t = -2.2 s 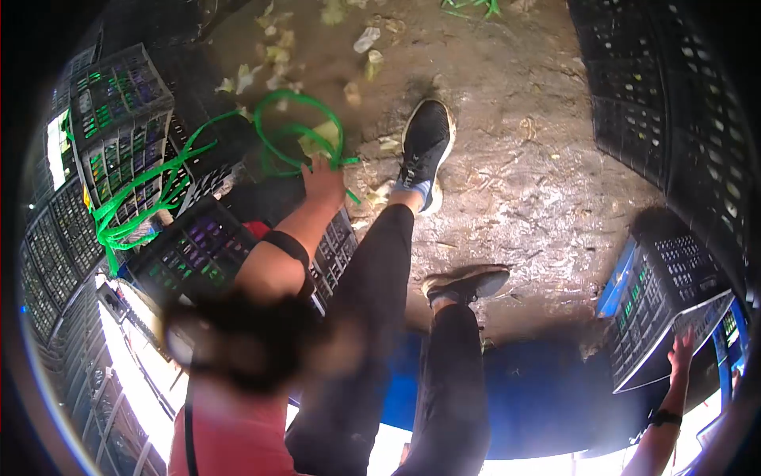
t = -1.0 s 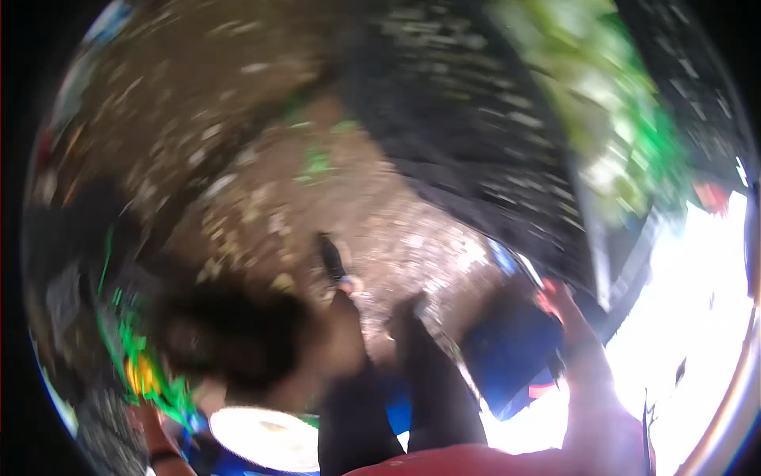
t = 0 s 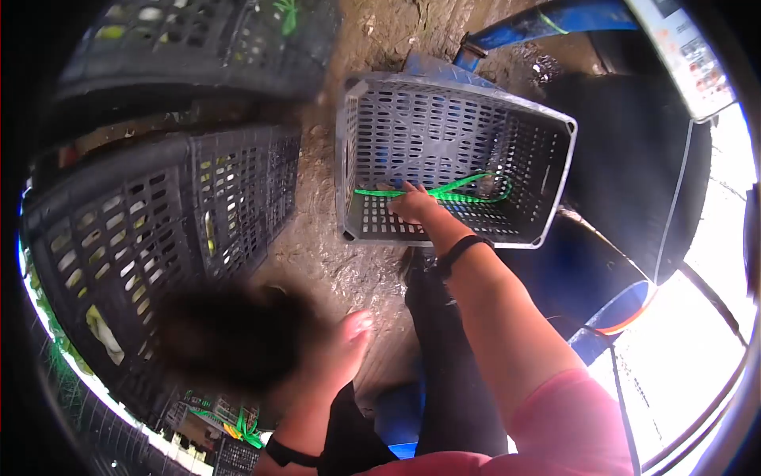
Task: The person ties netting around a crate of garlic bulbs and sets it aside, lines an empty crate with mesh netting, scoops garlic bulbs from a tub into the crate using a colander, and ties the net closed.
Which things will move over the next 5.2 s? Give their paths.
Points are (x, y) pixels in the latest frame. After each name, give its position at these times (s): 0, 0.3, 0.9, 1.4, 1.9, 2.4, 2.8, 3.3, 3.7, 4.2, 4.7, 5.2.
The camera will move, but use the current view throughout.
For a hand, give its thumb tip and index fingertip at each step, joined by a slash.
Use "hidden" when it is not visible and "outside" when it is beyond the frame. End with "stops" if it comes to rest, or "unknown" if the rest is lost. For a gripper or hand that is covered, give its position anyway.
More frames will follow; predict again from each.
green mesh net bag: (442, 190) (443, 191) (367, 305) (276, 293) (301, 292) (491, 348) (617, 314) (527, 189) (504, 199) (453, 228) (470, 221) (461, 222)
left hand: (367, 334)/(366, 315) (408, 292)/(407, 276) (370, 347)/(369, 329) (307, 377)/(306, 370) (305, 349)/(312, 340) (430, 436)/(451, 418) (508, 369)/(539, 351) (547, 202)/(547, 194) (483, 202)/(481, 214) (410, 156)/(412, 161) (477, 213)/(452, 198) (391, 191)/(403, 203)
right hand: (391, 210)/(391, 202) (360, 214)/(361, 206) (435, 357)/(428, 361) (380, 177)/(382, 179) (444, 207)/(453, 201) (507, 266)/(444, 305) (653, 227)/(637, 220) (544, 219)/(525, 219) (531, 205)/(526, 202) (501, 291)/(511, 288) (483, 228)/(480, 226) (510, 231)/(505, 237)

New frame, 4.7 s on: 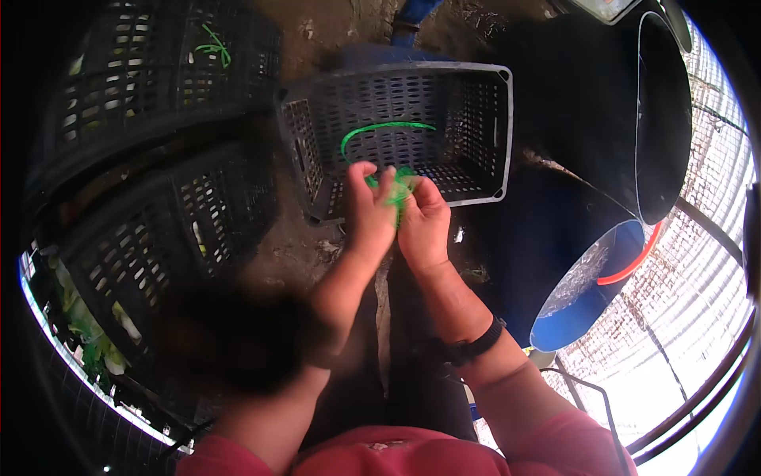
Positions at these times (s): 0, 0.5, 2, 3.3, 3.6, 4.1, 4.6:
green mesh net bag: (390, 184) (384, 187) (379, 168) (384, 169) (394, 169) (370, 172) (379, 188)
left hand: (394, 176)/(372, 168) (318, 175)/(332, 182) (344, 164)/(310, 144) (248, 162)/(266, 152) (249, 169)/(281, 162) (312, 160)/(293, 131) (364, 176)/(344, 143)
right hand: (399, 188)/(395, 186) (435, 186)/(432, 193) (442, 187)/(431, 189) (507, 159)/(498, 160) (504, 147)/(495, 147) (445, 194)/(438, 191) (407, 195)/(398, 189)

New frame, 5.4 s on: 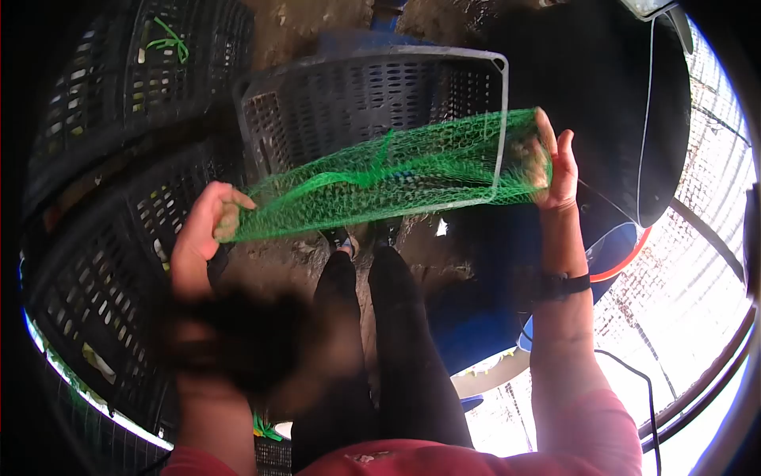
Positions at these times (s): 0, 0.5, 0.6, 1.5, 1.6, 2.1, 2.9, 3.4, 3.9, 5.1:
dark plastic crate with grey rim: (375, 133) (375, 133) (375, 133) (378, 149) (381, 154) (377, 100) (387, 111) (363, 130) (387, 117) (446, 153)
green mesh net bag: (375, 176) (373, 115) (373, 100) (370, 121) (371, 132) (373, 63) (389, 102) (358, 132) (364, 124) (564, 323)
left hand: (222, 181)/(245, 194) (184, 156)/(209, 146) (190, 123)/(210, 96) (240, 172)/(236, 154) (247, 187)/(245, 166) (222, 92)/(224, 78) (257, 178)/(277, 181) (258, 190)/(267, 187) (246, 166)/(252, 164) (538, 309)/(544, 301)
right hand: (566, 133)/(532, 113) (546, 94)/(544, 65) (539, 91)/(526, 58) (502, 132)/(496, 132) (498, 132)/(493, 129) (520, 88)/(518, 89) (502, 198)/(501, 207) (483, 163)/(473, 153) (466, 260)/(466, 263) (474, 336)/(470, 336)

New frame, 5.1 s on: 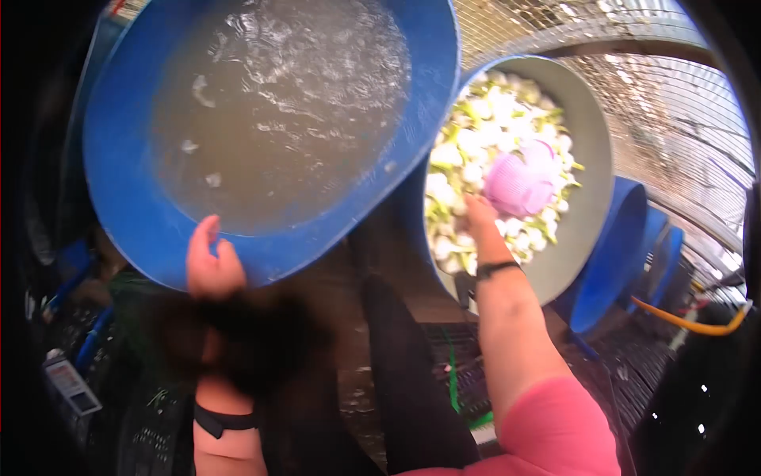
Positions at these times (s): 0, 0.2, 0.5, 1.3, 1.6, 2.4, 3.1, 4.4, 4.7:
pink plastic colander: (520, 182) (542, 195) (577, 206) (562, 274) (537, 232) (509, 209) (511, 195) (138, 349) (140, 338)
scoop of white garlic bulbs: hidden hidden hidden hidden hidden (451, 187) (492, 192) (157, 307) (166, 335)
left hand: (219, 241)/(214, 219) (229, 243)/(226, 232) (228, 247)/(227, 237) (229, 242)/(228, 233) (211, 233)/(209, 225) (194, 236)/(194, 229) (202, 232)/(199, 226) (221, 366)/(215, 358) (214, 366)/(211, 356)
right hand: (465, 195)/(466, 198) (498, 218)/(502, 225) (551, 239)/(566, 240) (550, 303)/(539, 313) (543, 250)/(554, 247) (499, 209)/(491, 211) (530, 229)/(517, 227) (160, 366)/(163, 362) (163, 343)/(138, 329)

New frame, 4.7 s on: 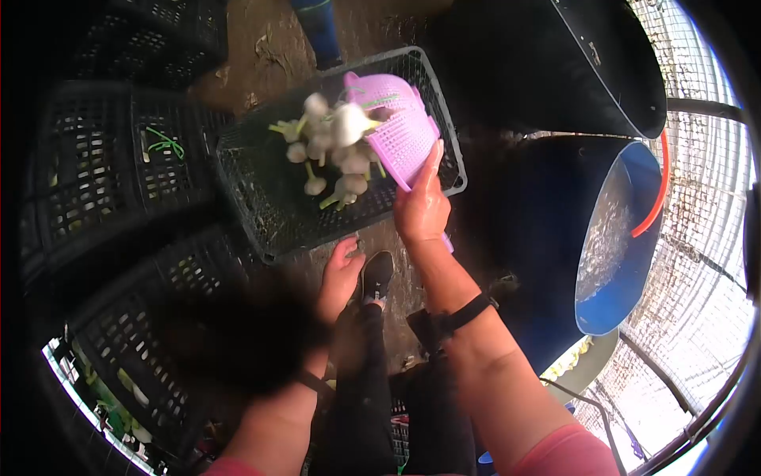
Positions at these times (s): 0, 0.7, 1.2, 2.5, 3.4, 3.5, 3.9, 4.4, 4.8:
pink plastic colander: (395, 129) (609, 355) (544, 383) (568, 360) (578, 287) (543, 236) (390, 122) (598, 240) (581, 400)
scoop of white garlic bulbs: (333, 145) (348, 161) stops
scoop of white garlic bulbs: hidden hidden hidden (554, 348) (567, 292) (531, 237) (327, 147) (360, 148) (360, 148)
left hand: (363, 256)/(356, 239) (531, 340)/(531, 326) (579, 345)/(589, 330) (578, 344)/(586, 327) (411, 331)/(402, 314) (395, 324)/(388, 307) (342, 301)/(337, 288) (417, 306)/(411, 288) (433, 265)/(438, 258)
right hand: (410, 184)/(450, 147) (589, 386)/(586, 383) (540, 389)/(544, 391) (559, 378)/(556, 375) (584, 340)/(575, 325) (559, 296)/(549, 280) (420, 174)/(435, 123) (581, 292)/(575, 284) (571, 416)/(566, 417)

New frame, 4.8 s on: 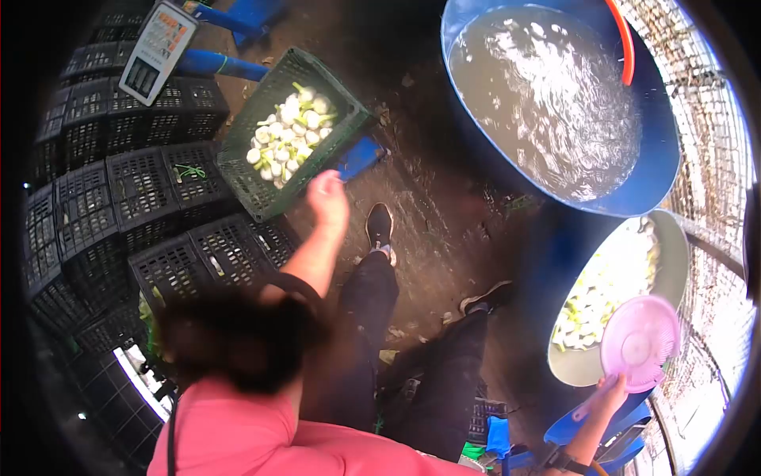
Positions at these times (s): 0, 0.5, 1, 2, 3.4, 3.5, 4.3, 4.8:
pink plastic colander: (640, 345) hidden hidden (592, 315) (556, 283) (564, 273) (621, 257) (626, 294)
scoop of white garlic bulbs: hidden hidden hidden hidden (574, 261) (583, 249) (633, 239) (628, 292)
left hand: (333, 180)/(335, 173) (298, 148)/(297, 140) (275, 156)/(275, 151) (110, 255)/(108, 250) (610, 246)/(608, 216) (613, 240)/(616, 217) (617, 242)/(623, 217) (586, 236)/(589, 217)
right hand: (625, 371)/(619, 373) (588, 338)/(582, 342) (570, 306)/(565, 312) (576, 322)/(569, 327) (562, 294)/(560, 293) (565, 284)/(559, 285) (615, 275)/(610, 271) (612, 324)/(609, 317)

